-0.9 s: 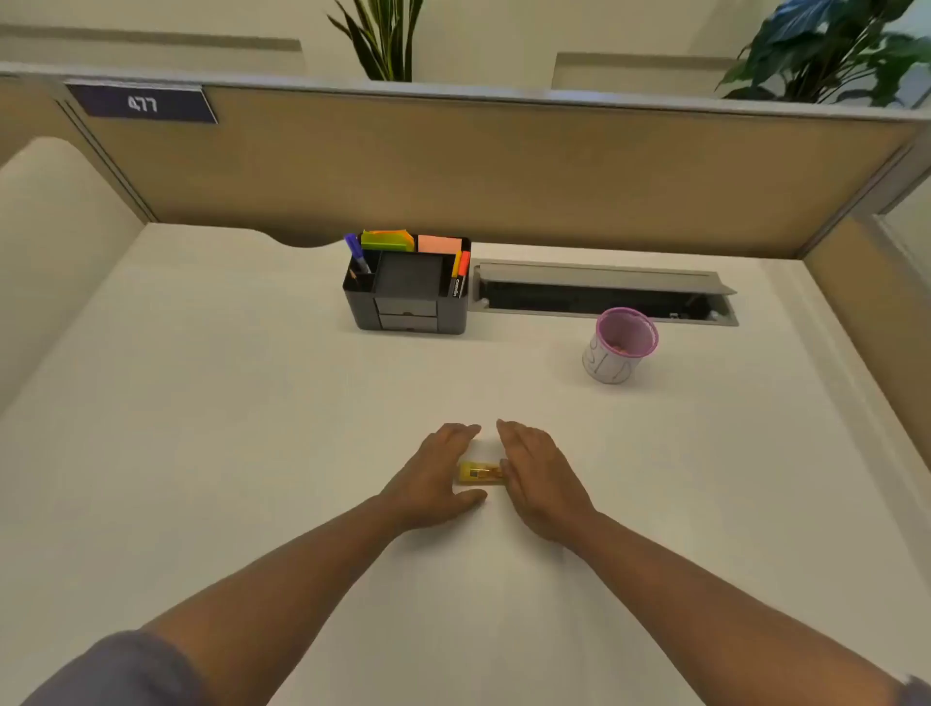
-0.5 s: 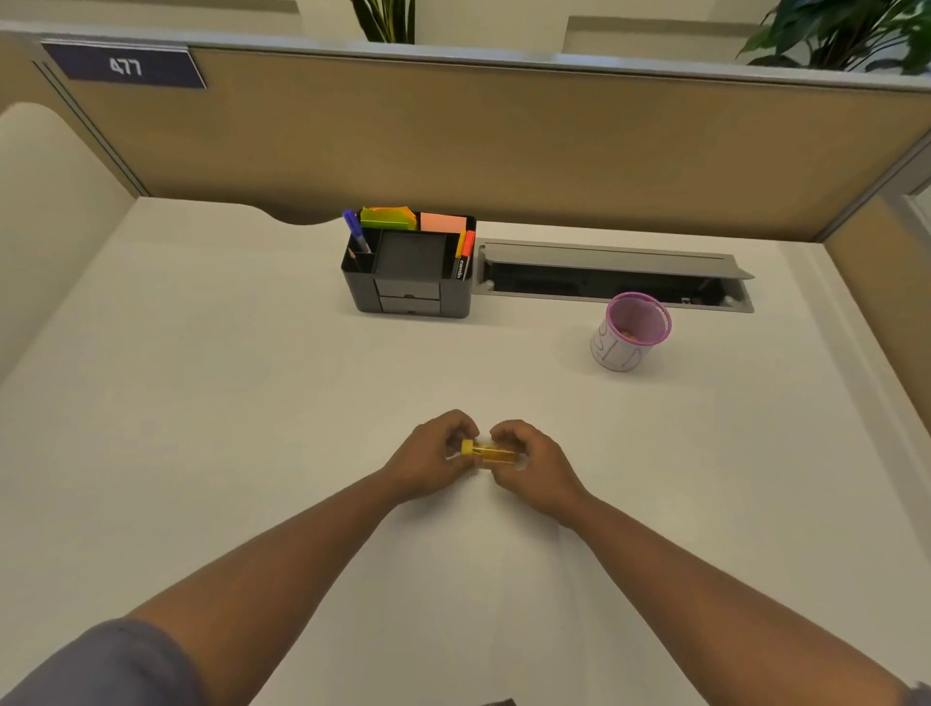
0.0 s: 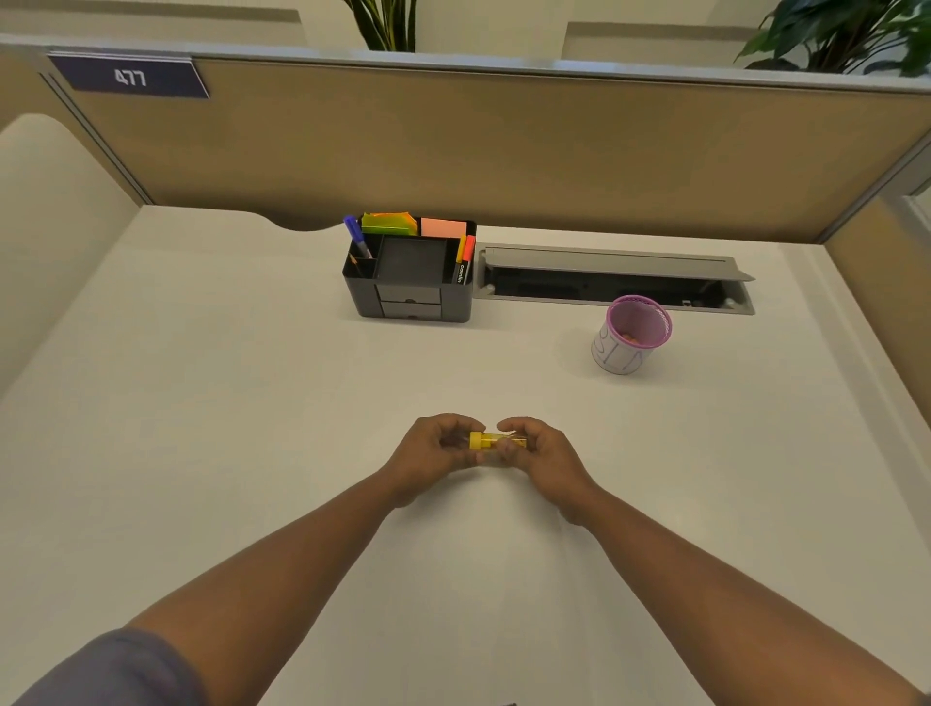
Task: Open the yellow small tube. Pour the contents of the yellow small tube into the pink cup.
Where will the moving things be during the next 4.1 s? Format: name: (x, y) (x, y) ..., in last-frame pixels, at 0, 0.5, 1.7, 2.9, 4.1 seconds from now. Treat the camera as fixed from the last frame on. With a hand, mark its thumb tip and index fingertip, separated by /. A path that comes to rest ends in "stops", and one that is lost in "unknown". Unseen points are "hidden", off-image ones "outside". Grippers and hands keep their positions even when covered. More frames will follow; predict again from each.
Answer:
small clear yellow tube: (500, 441) (501, 437) (502, 438) (662, 332) (655, 313)
yellow tube cap: (476, 440) (478, 430) (477, 427) (532, 392) (541, 371)
left hand: (482, 459)/(483, 436) (482, 447)/(485, 425) (479, 443)/(482, 424) (538, 400)/(538, 392) (549, 378)/(546, 372)
right hand: (500, 443)/(497, 432) (502, 448)/(495, 436) (505, 450)/(498, 434) (657, 337)/(667, 321) (659, 307)/(662, 295)

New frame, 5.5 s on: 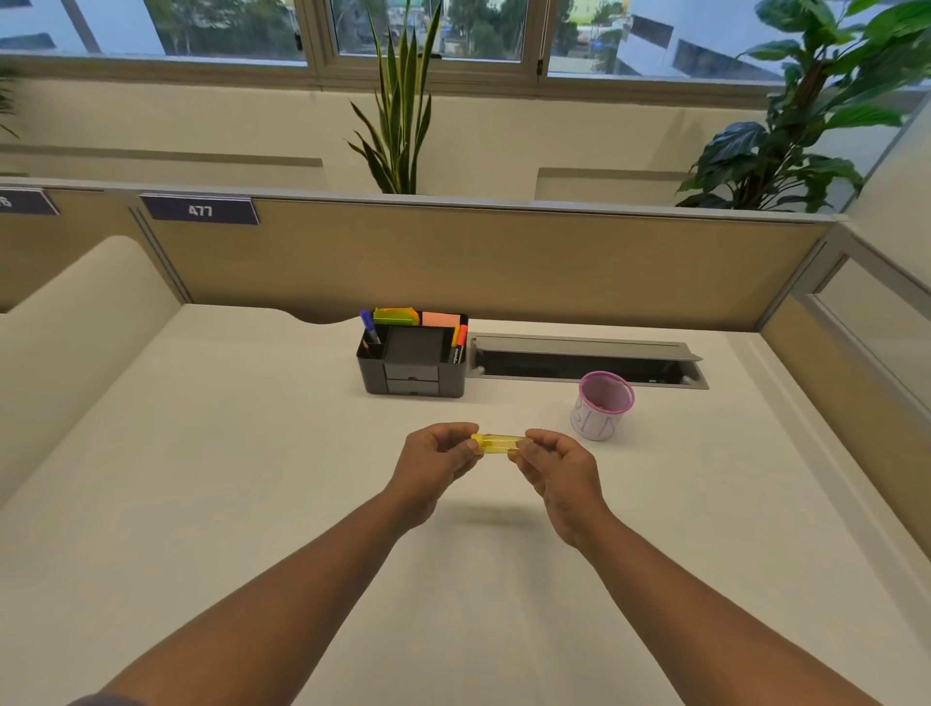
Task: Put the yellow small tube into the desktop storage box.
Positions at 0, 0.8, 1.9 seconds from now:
small clear yellow tube: (500, 444) (492, 456) (425, 349)
yellow tube cap: (477, 441) (473, 450) (406, 347)
left hand: (471, 446)/(475, 434) (466, 450)/(474, 441) (423, 448)/(426, 435)
right hand: (523, 445)/(524, 434) (510, 459)/(510, 450) (436, 355)/(432, 353)

